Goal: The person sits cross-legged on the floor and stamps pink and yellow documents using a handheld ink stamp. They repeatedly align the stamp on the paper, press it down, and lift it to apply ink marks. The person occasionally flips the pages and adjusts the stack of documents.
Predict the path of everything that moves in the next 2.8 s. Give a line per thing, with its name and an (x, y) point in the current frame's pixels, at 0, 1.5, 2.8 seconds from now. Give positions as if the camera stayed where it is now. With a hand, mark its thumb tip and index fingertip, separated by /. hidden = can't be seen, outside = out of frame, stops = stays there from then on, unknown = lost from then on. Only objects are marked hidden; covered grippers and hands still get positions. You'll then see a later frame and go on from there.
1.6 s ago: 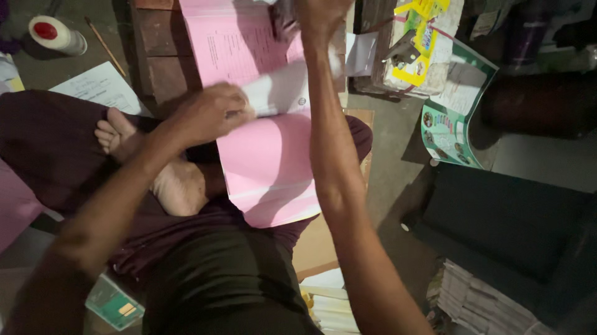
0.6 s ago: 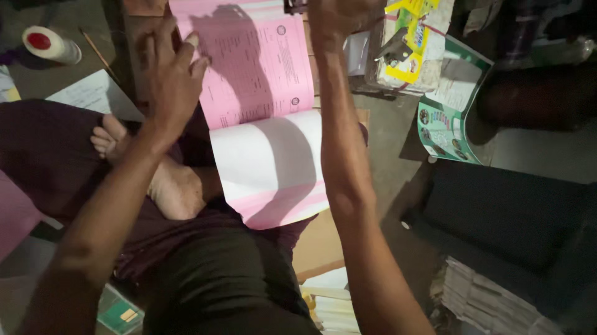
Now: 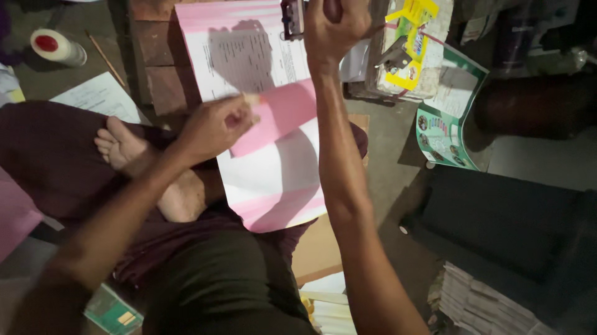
handheld ink stamp: (294, 19) (275, 33) (285, 64)
left hand: (257, 125)/(258, 107) (227, 88)/(224, 73) unknown
right hand: outside/(334, 7) outside/(292, 5) (290, 32)/(292, 18)

